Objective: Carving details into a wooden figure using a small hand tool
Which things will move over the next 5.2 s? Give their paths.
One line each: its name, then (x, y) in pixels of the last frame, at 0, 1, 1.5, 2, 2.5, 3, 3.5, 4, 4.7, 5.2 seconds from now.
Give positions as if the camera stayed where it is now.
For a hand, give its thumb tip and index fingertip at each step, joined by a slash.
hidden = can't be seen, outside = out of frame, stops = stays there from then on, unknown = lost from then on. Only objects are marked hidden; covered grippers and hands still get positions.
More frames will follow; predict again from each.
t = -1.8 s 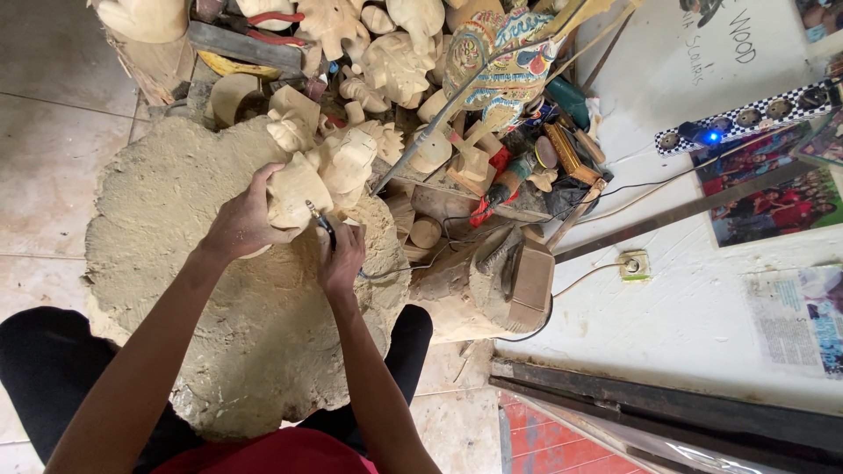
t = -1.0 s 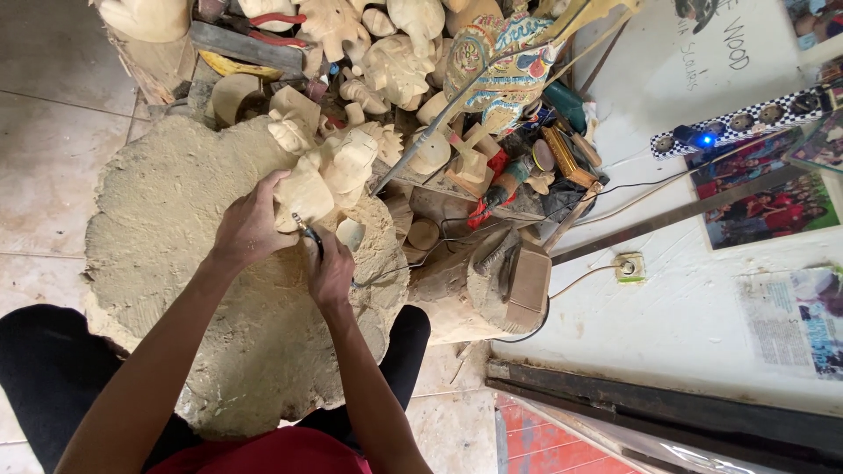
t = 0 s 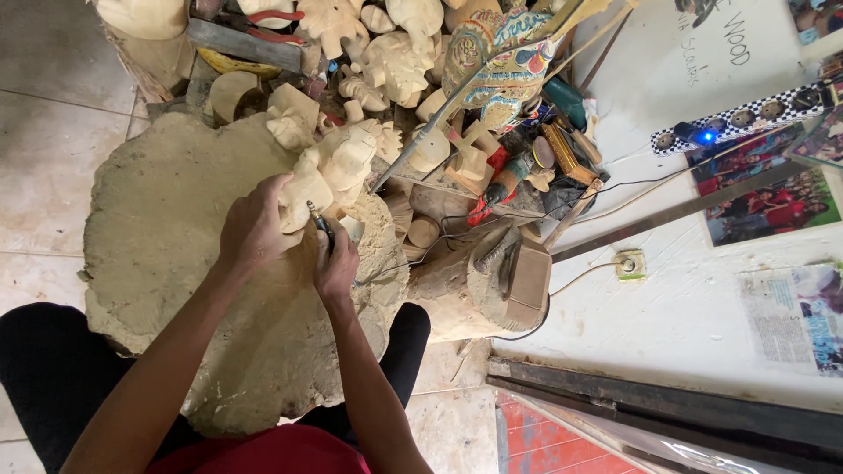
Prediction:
black rotary carving tool: (323, 225) (313, 234) (312, 237) (309, 239) (311, 235) (316, 229) (318, 228) (319, 227) (314, 228) (310, 236)
right hand: (318, 231)/(324, 221) (306, 236)/(311, 234) (305, 239)/(312, 238) (299, 240)/(307, 243) (300, 235)/(309, 241) (310, 234)/(316, 227) (312, 235)/(318, 230) (313, 232)/(319, 228) (303, 230)/(312, 229) (299, 236)/(307, 240)

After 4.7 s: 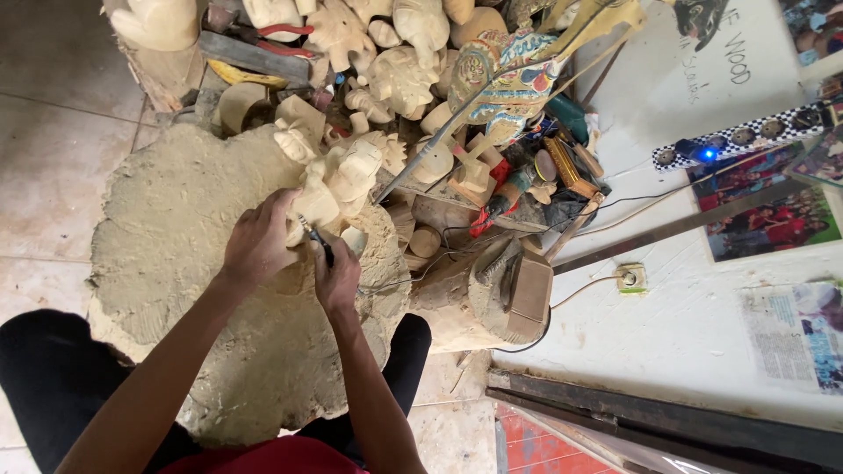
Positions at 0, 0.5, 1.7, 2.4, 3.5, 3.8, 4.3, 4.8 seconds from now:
right hand: (307, 241)/(315, 240) (302, 247)/(310, 251) (327, 235)/(334, 229) (323, 239)/(332, 230) (321, 242)/(329, 235) (326, 240)/(334, 234) (316, 242)/(321, 239) (319, 244)/(324, 237)

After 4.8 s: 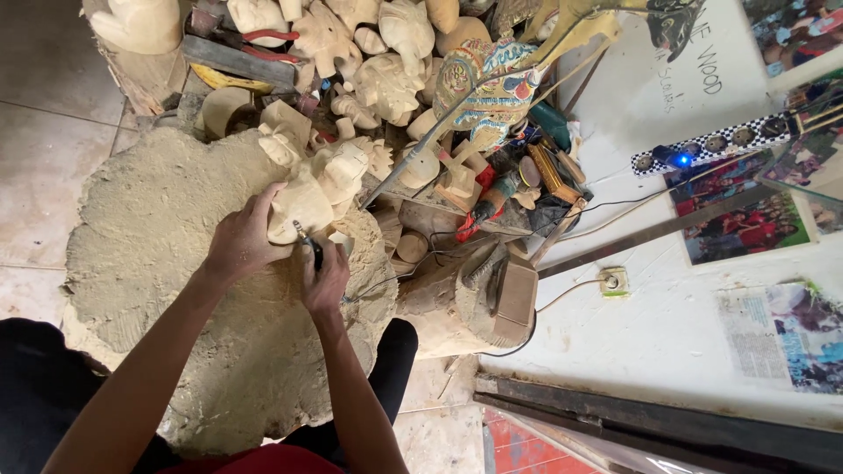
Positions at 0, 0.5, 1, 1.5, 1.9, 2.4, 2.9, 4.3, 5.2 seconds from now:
black rotary carving tool: (311, 242) (311, 241) (313, 240) (321, 235) (314, 240) (310, 242) (310, 241) (333, 231) (313, 241)
right hand: (305, 247)/(310, 240) (306, 246)/(311, 239) (309, 245)/(313, 238) (318, 238)/(322, 232) (311, 243)/(313, 237) (304, 248)/(311, 242) (307, 245)/(313, 239) (328, 239)/(333, 237) (312, 249)/(317, 244)

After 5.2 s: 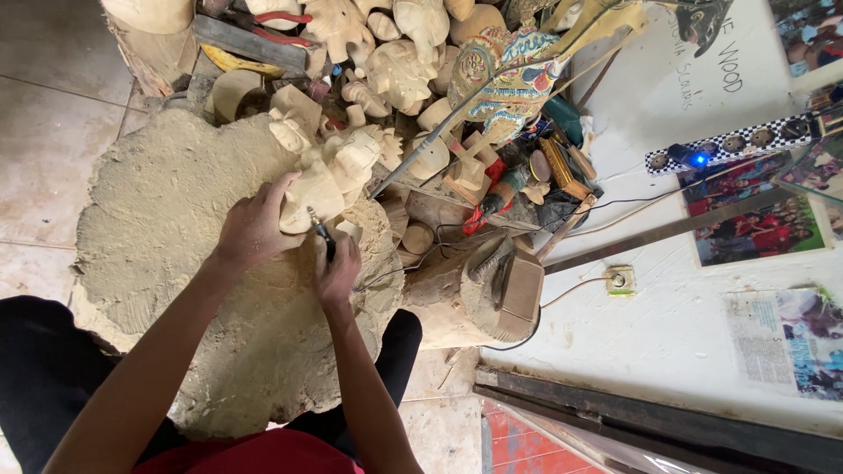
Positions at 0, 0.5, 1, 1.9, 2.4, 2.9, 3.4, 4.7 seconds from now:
black rotary carving tool: (323, 232) (337, 223) (333, 227) (318, 236) (320, 233) (319, 235) (319, 238) (330, 231)
left hand: (304, 236)/(296, 174) (305, 237)/(295, 171) (306, 234)/(297, 172) (307, 236)/(295, 168) (309, 237)/(295, 166) (303, 239)/(297, 171) (302, 238)/(295, 175) (285, 222)/(296, 184)

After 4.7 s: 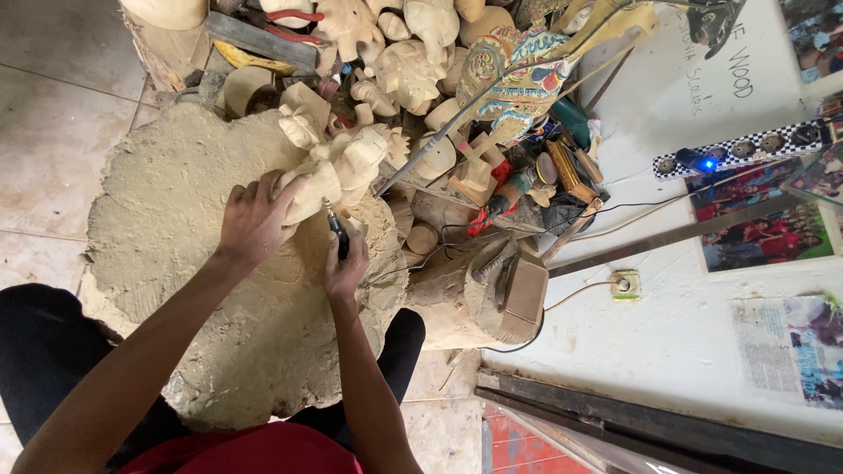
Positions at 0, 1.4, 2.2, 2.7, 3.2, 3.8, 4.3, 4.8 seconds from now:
black rotary carving tool: (336, 225) (352, 221) (342, 224) stops
left hand: (292, 216)/(304, 178) (311, 221)/(329, 176) (312, 222)/(328, 181) (315, 216)/(312, 167) (321, 224)/(325, 158) (321, 220)/(319, 160) (321, 223)/(333, 161) (316, 225)/(329, 164)
right hand: (329, 229)/(335, 217) (349, 226)/(354, 216) (338, 230)/(342, 222) (337, 227)/(342, 215) (340, 226)/(343, 213) (334, 227)/(341, 214) (338, 226)/(343, 215) (342, 224)/(339, 218)

